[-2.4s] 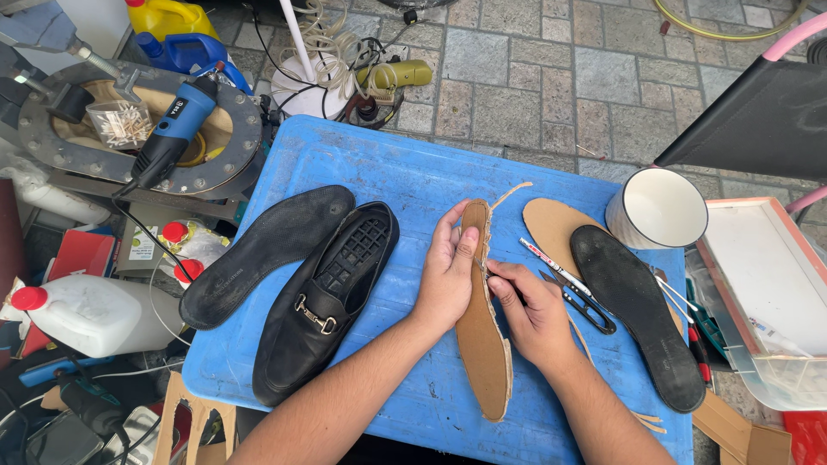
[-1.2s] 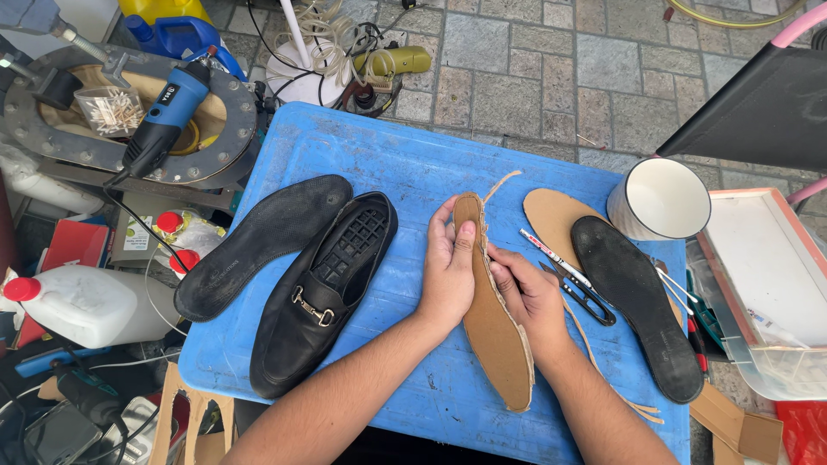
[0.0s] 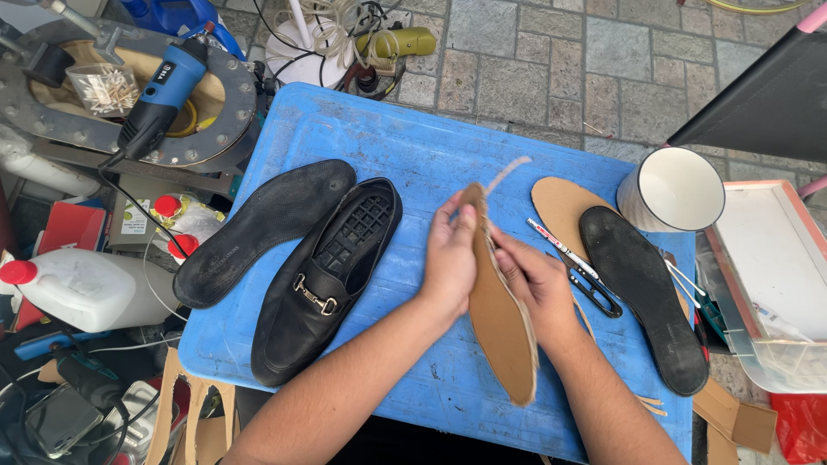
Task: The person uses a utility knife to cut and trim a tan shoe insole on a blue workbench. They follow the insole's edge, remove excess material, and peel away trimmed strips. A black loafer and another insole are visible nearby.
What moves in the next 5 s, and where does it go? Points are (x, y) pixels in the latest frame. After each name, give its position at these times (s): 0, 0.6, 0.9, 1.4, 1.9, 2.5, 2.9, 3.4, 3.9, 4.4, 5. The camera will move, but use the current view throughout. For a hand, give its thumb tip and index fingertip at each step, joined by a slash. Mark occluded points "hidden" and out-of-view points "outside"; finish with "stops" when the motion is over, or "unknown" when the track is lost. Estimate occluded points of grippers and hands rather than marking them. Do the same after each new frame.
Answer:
tan cardboard insole: (496, 300) (498, 291) (500, 283) (481, 305) (454, 299) (483, 313) (458, 311) (497, 297) (474, 311) (488, 315) (471, 317)
small black utility knife: hidden (502, 242) (543, 241) (539, 247) (598, 235) (553, 244) (561, 237) (554, 238) (509, 256) stops
left hand: (468, 205)/(469, 193) (461, 205)/(455, 187) (497, 215)/(475, 181) (512, 225)/(505, 191) (488, 223)/(481, 193) (510, 235)/(504, 208) (513, 240)/(514, 215) (481, 214)/(479, 199) (473, 200)/(487, 201) (473, 204)/(485, 202) (471, 204)/(487, 207)
right hand: (495, 255)/(491, 229) (502, 255)/(495, 227) (527, 248)/(519, 236) (518, 254)/(515, 249) (591, 241)/(585, 239) (529, 252)/(520, 254) (536, 246)/(530, 241) (539, 235)/(530, 218) (500, 261)/(499, 217) (496, 260)/(497, 216) (495, 261)/(493, 219)

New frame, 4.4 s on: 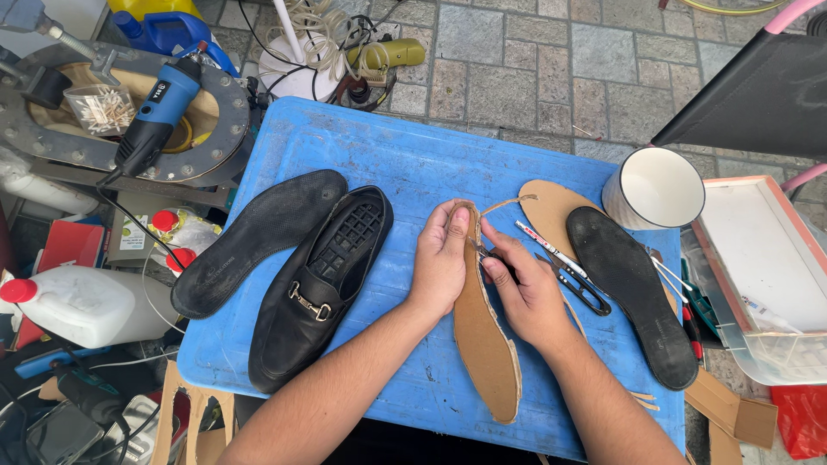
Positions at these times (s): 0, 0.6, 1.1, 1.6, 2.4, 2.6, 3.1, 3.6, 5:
tan cardboard insole: (481, 319) (465, 322) (485, 330) (477, 319) (484, 320) (470, 323) (459, 314) (468, 316) (448, 314)
small black utility knife: (498, 260) (494, 256) (498, 246) (507, 248) (509, 247) (502, 242) (500, 239) (489, 239) (533, 242)
left hand: (462, 212)/(474, 209) (460, 211)/(476, 214) (470, 221)/(482, 217) (474, 217)/(484, 210) (482, 223)/(485, 213) (474, 219)/(484, 215) (471, 217)/(476, 214) (464, 217)/(468, 211) (474, 227)/(476, 222)
right hand: (486, 264)/(486, 222) (485, 265)/(481, 225) (491, 252)/(489, 224) (497, 253)/(494, 216) (498, 250)/(496, 221) (496, 252)/(492, 221) (489, 242)/(489, 209) (478, 236)/(479, 210) (512, 245)/(520, 204)

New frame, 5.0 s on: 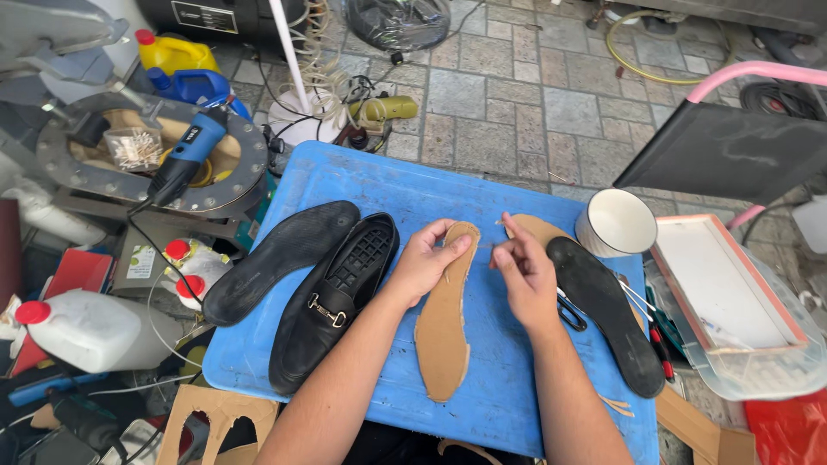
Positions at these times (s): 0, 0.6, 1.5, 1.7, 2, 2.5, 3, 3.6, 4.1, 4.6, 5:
tan cardboard insole: (442, 315) (433, 324) (428, 325) (427, 324) (441, 322) (444, 332) (453, 312) (505, 313) (522, 327) (506, 325) (501, 326)
small black utility knife: (516, 253) (487, 260) (488, 260) (488, 261) (487, 253) (500, 257) (513, 261) (500, 284) (495, 301) (507, 285) (504, 276)
left hand: (467, 239)/(469, 236) (459, 233)/(472, 243) (471, 246)/(475, 251) (472, 248)/(473, 254) (475, 248)/(474, 249) (472, 240)/(481, 253) (457, 230)/(465, 239) (475, 259)/(470, 255) (473, 293)/(467, 302) (468, 253)/(476, 264) (460, 239)/(473, 255)
right hand: (499, 256)/(505, 221) (476, 264)/(477, 231) (480, 265)/(476, 238) (481, 264)/(475, 241) (484, 256)/(482, 234) (487, 250)/(483, 239) (493, 259)/(491, 245) (482, 289)/(483, 274) (473, 315)/(479, 307) (479, 289)/(481, 289) (477, 281)/(476, 277)

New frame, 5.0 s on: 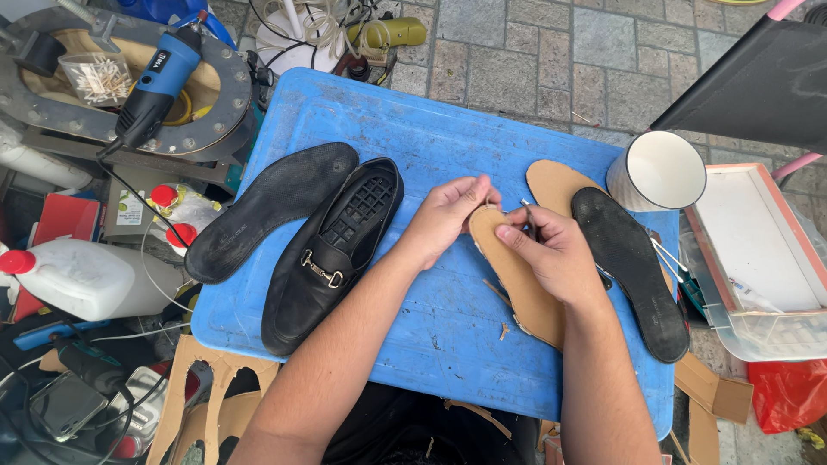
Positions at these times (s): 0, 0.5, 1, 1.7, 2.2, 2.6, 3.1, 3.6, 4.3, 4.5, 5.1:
tan cardboard insole: (525, 282) (510, 291) (519, 295) (447, 274) (444, 281) (444, 280) (439, 281) (434, 282) (432, 286) (439, 281) (500, 165)
small black utility knife: (530, 226) (536, 216) (536, 233) (529, 213) (517, 211) (516, 210) (517, 214) (514, 216) (515, 218) (519, 212) (579, 206)
left hand: (480, 183)/(495, 202) (464, 174)/(480, 186) (489, 198)/(490, 212) (484, 187)/(494, 193) (498, 201)/(502, 208) (502, 208)/(502, 212) (501, 211)/(504, 216) (497, 212)/(501, 215) (501, 225)/(503, 226) (504, 220)/(504, 223) (534, 215)/(517, 207)
right hand: (499, 232)/(498, 228) (508, 220)/(508, 215) (502, 235)/(502, 220) (522, 212)/(512, 187) (514, 216)/(505, 187) (517, 218)/(508, 198) (516, 220)/(506, 200) (514, 223)/(504, 202) (517, 217)/(512, 216) (523, 214)/(518, 208) (577, 206)/(591, 200)

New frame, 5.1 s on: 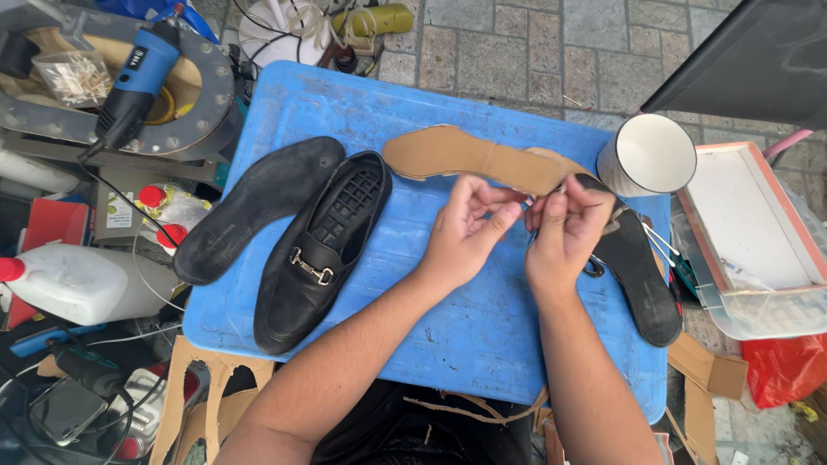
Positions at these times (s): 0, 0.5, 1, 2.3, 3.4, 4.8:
tan cardboard insole: (476, 158) (445, 163) (451, 174) (450, 160) (462, 156) (447, 161)
small black utility knife: (557, 194) (522, 224) (528, 231) (510, 225) (503, 231) (464, 243)
left hand: (512, 207)/(494, 199) (495, 203)/(479, 175) (505, 214)/(487, 189) (488, 203)/(478, 178) (488, 209)/(482, 180) (443, 172)/(447, 177)
right hand: (555, 194)/(569, 187) (512, 228)/(531, 195) (522, 236)/(536, 209) (510, 236)/(515, 201) (501, 238)/(499, 217) (463, 254)/(460, 234)

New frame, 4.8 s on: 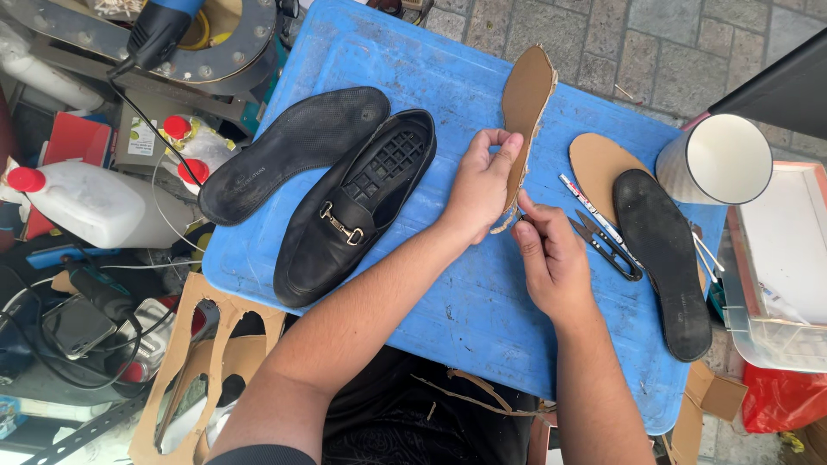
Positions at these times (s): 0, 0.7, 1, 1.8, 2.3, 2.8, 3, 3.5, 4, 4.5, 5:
tan cardboard insole: (522, 127) (538, 124) (533, 115) (535, 109) (525, 110) (531, 115) (533, 120) (542, 129) (555, 133) (571, 143) (576, 154)
small black utility knife: (525, 220) (541, 216) (536, 221) (543, 218) (544, 216) (546, 217) (546, 216) (543, 213) (552, 212) (572, 200) (573, 194)
left hand: (515, 138)/(517, 144) (529, 156)/(523, 158) (524, 147)/(517, 149) (525, 145)/(521, 147) (513, 140)/(513, 144) (520, 143)/(517, 147) (522, 146)/(520, 151) (527, 156)/(525, 159) (538, 166)/(534, 168) (543, 175)/(538, 173) (545, 184)/(543, 184)
right hand: (522, 230)/(522, 209) (539, 220)/(539, 208) (528, 228)/(530, 213) (528, 212)/(534, 201) (527, 218)/(545, 177) (530, 216)/(542, 184) (529, 215)/(538, 189) (533, 217)/(548, 192) (540, 215)/(548, 204) (561, 210)/(585, 177) (564, 204)/(579, 183)

